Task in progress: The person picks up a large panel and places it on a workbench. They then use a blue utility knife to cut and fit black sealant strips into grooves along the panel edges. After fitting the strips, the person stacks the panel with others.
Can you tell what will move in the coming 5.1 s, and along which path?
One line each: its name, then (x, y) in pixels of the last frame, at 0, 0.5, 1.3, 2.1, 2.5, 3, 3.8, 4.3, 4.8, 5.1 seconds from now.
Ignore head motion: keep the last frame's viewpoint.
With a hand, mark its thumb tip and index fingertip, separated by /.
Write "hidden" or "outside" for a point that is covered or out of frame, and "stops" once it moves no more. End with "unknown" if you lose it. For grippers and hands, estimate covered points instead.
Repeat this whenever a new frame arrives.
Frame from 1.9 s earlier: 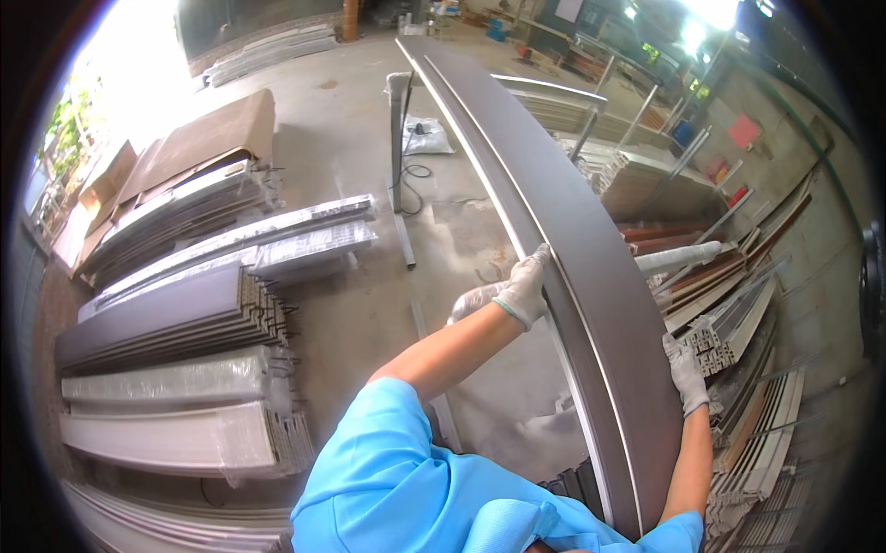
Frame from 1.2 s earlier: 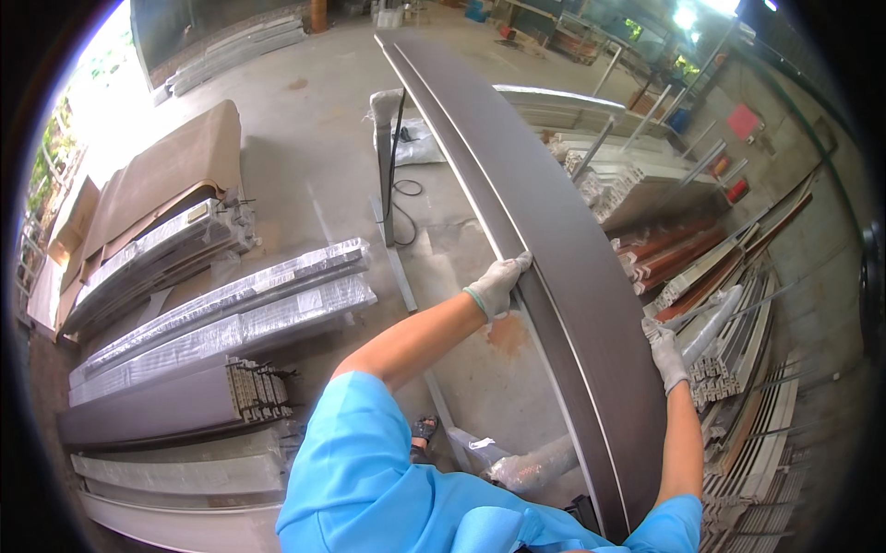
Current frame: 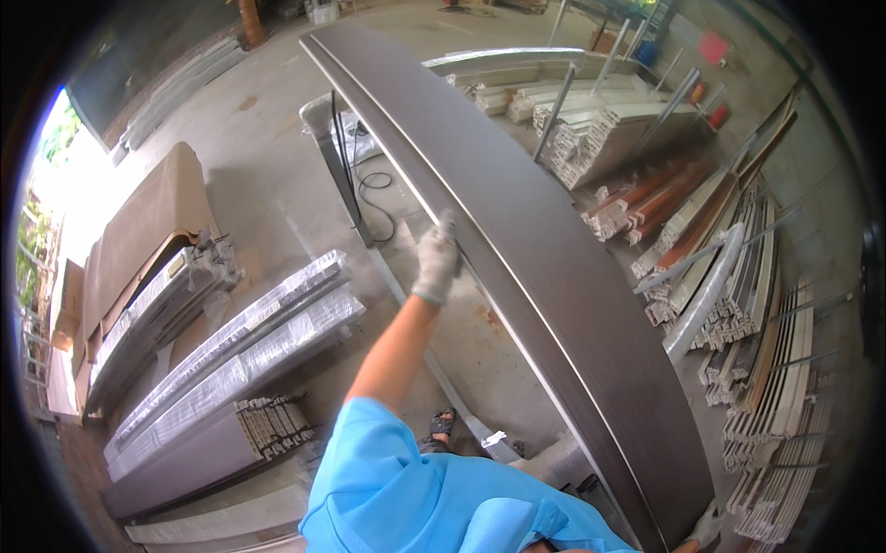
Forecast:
left hand: (448, 208)/(459, 233) (394, 159)/(403, 173) (445, 347)/(448, 364) (597, 530)/(585, 520) outside outside outside outside outside outside
right hand: (717, 499)/(724, 511) (700, 544)/(689, 546) (688, 551)/(679, 545) outside outside outside outside outside outside outside

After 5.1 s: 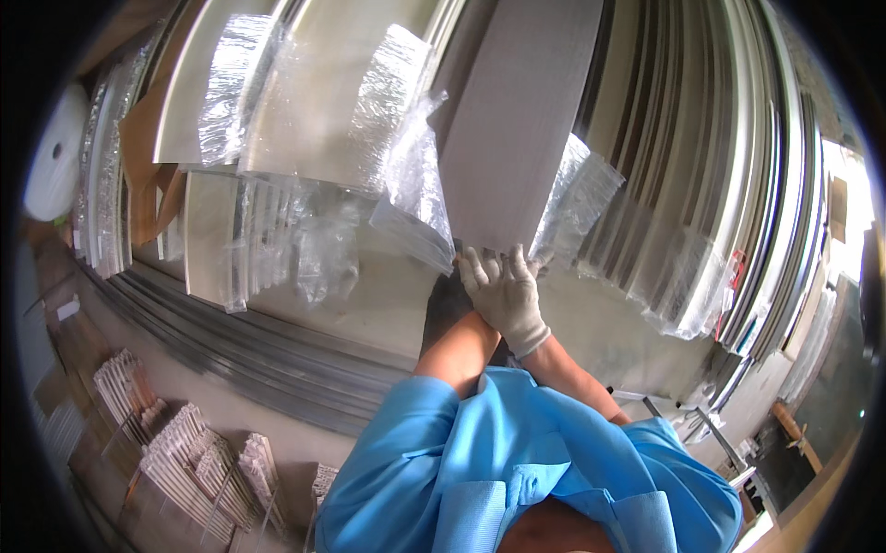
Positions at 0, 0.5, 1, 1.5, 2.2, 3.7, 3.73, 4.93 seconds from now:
second bundle of long gray-brown panels: (523, 83) (533, 60) (517, 51) (474, 17) (264, 124) (264, 124) (264, 124) (549, 29)
clear plastic wrap piece: (574, 200) (577, 228) (324, 316) hidden hidden hidden hidden hidden
long cream panel: (339, 55) (339, 55) (339, 55) (339, 55) outside outside outside outside
left hand: (526, 274)/(521, 271) (519, 284)/(516, 283) (314, 386)/(305, 390) (414, 145)/(385, 128) (479, 169)/(478, 165) (409, 175)/(408, 179) (412, 178)/(409, 180) (407, 187)/(408, 183)
right hand: (519, 247)/(491, 241) (548, 251)/(521, 244) (524, 245)/(512, 241) (504, 234)/(490, 228) (376, 166)/(368, 158) (424, 185)/(398, 153) (423, 185)/(399, 152) (543, 189)/(541, 186)

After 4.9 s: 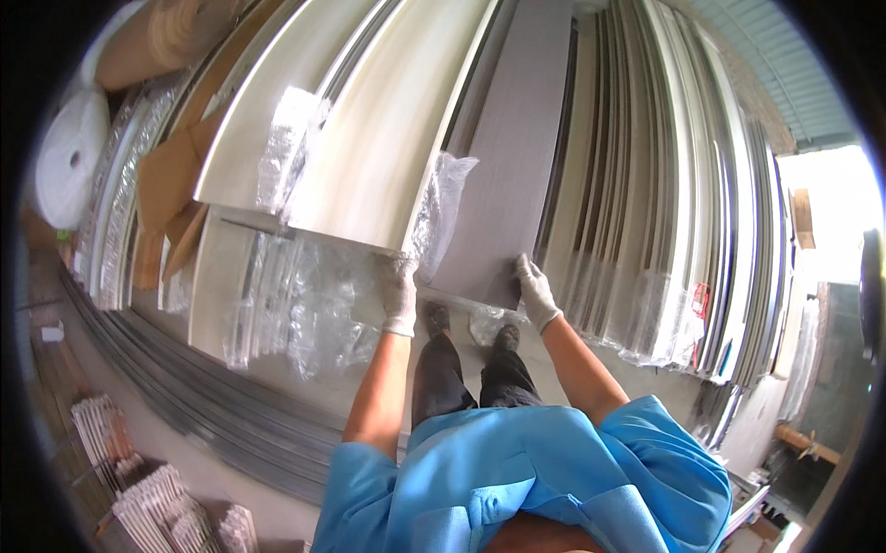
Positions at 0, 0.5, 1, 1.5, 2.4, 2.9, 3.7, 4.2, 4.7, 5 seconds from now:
second bundle of long gray-brown panels: (519, 124) (522, 130) (547, 99) (533, 205) (477, 334) (466, 372) (461, 475) (453, 511) outside outside
left hand: (409, 257)/(409, 255) (414, 256)/(410, 260) (418, 262)/(418, 265) (423, 317)/(415, 316) (403, 442)/(399, 440) (408, 376)/(403, 374) (409, 359)/(419, 366) (450, 294)/(468, 315) (586, 416)/(595, 395) (674, 451)/(682, 433)
right hand: (520, 255)/(519, 255) (522, 260)/(535, 260) (527, 258)/(517, 273) (516, 338)/(506, 343) (468, 456)/(470, 446) (458, 460)/(457, 462) (442, 501)/(438, 497) (391, 551)/outside outside outside

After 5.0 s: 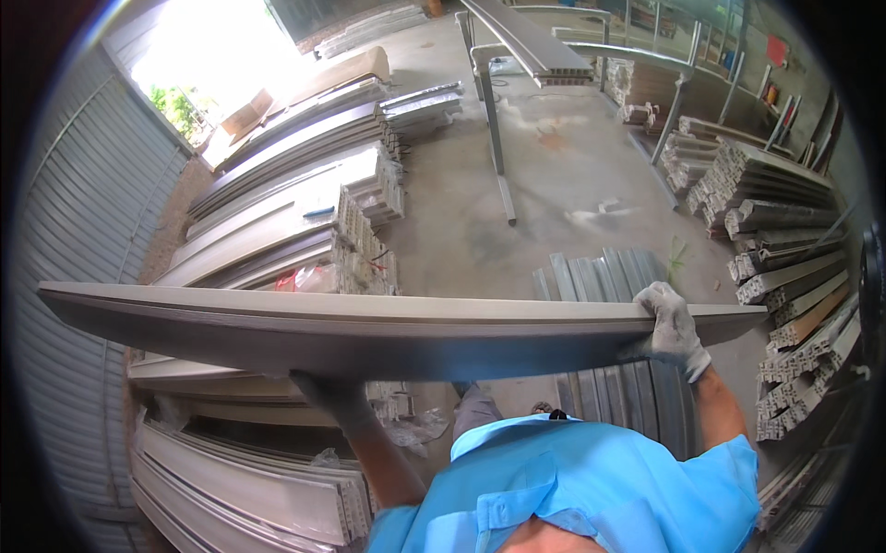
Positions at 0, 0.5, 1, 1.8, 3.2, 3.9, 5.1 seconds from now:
second bundle of long gray-brown panels: (443, 339) (365, 254) (399, 164) (419, 63) (504, 5) (553, 17) (689, 149)
left hand: (294, 374)/(302, 341) (283, 282)/(303, 264) (358, 181)/(376, 178) (384, 77)/(396, 77) outside/(488, 1) (528, 5)/(535, 20) (472, 25)/(470, 28)
right hand: (623, 348)/(644, 309) (557, 273)/(574, 235) (546, 174)/(567, 148) (478, 52)/(514, 53) (554, 6)/(565, 14) (589, 14)/(602, 23) (513, 8)/(516, 9)

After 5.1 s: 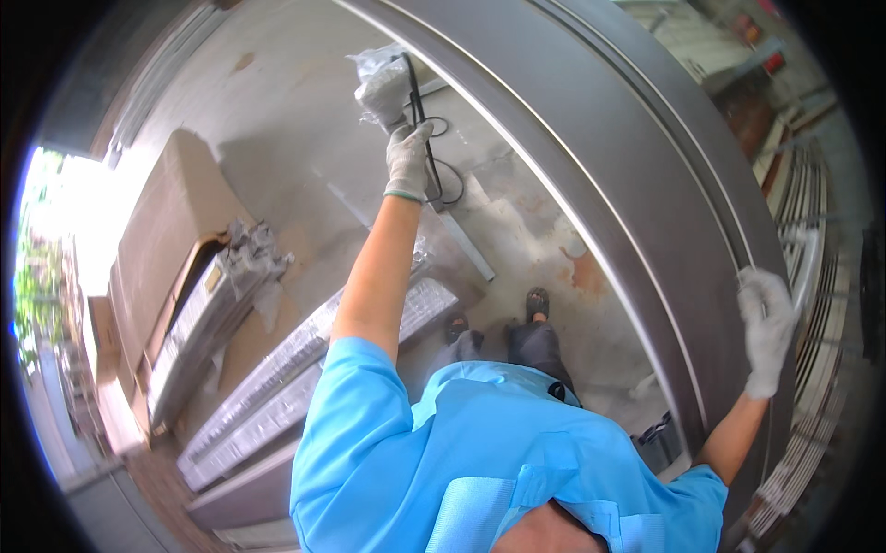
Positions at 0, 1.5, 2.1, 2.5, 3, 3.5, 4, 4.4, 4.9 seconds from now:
black sealant strip: (418, 118) (643, 443) (682, 453) (687, 495) (687, 494) (680, 517) (693, 512) (701, 507) (705, 499)
blue utility cutter: hidden outside outside outside outside outside outside outside (711, 548)
left hand: (430, 121)/(413, 118) (654, 491)/(673, 484) (672, 501)/(672, 491) (674, 536)/(677, 525) (674, 535)/(682, 529) (683, 551)/(686, 547) (696, 541)/(702, 538) (708, 523)/(711, 524) (710, 517)/(711, 518)
right hand: (746, 296)/(746, 284) (651, 505)/(663, 499) outside outside outside outside outside (710, 546)/(708, 544) (713, 534)/(709, 532)

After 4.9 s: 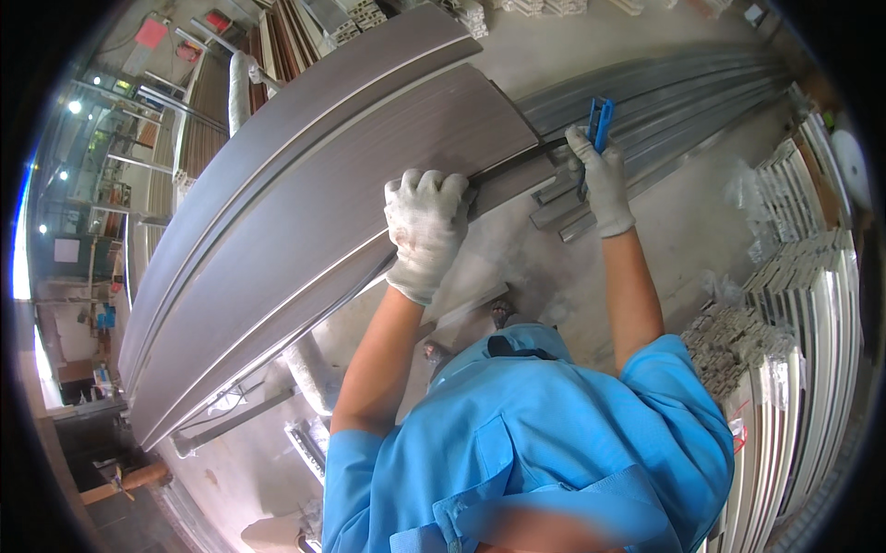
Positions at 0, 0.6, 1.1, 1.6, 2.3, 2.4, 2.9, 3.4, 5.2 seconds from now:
black sealant strip: (491, 170) (529, 148) (525, 147) (433, 212) (404, 231) (405, 229) (387, 236) (383, 243) (272, 349)
blue utility cutter: (598, 129) (598, 128) (601, 124) (596, 123) (592, 125) (603, 125) (592, 184) (537, 170) (410, 235)
left hand: (462, 190)/(461, 188) (507, 165)/(527, 129) (526, 153)/(532, 137) (397, 260)/(384, 235) (346, 273)/(339, 272) (347, 270)/(337, 271) (364, 263)/(353, 257) (368, 266)/(361, 259) (232, 392)/(232, 387)
right hand: (569, 128)/(570, 136) (568, 128)/(567, 135) (568, 125)/(567, 132) (568, 121)/(567, 128) (576, 118)/(576, 122) (595, 119)/(593, 122) (586, 184)/(610, 172) (545, 169)/(566, 168) (427, 233)/(448, 209)

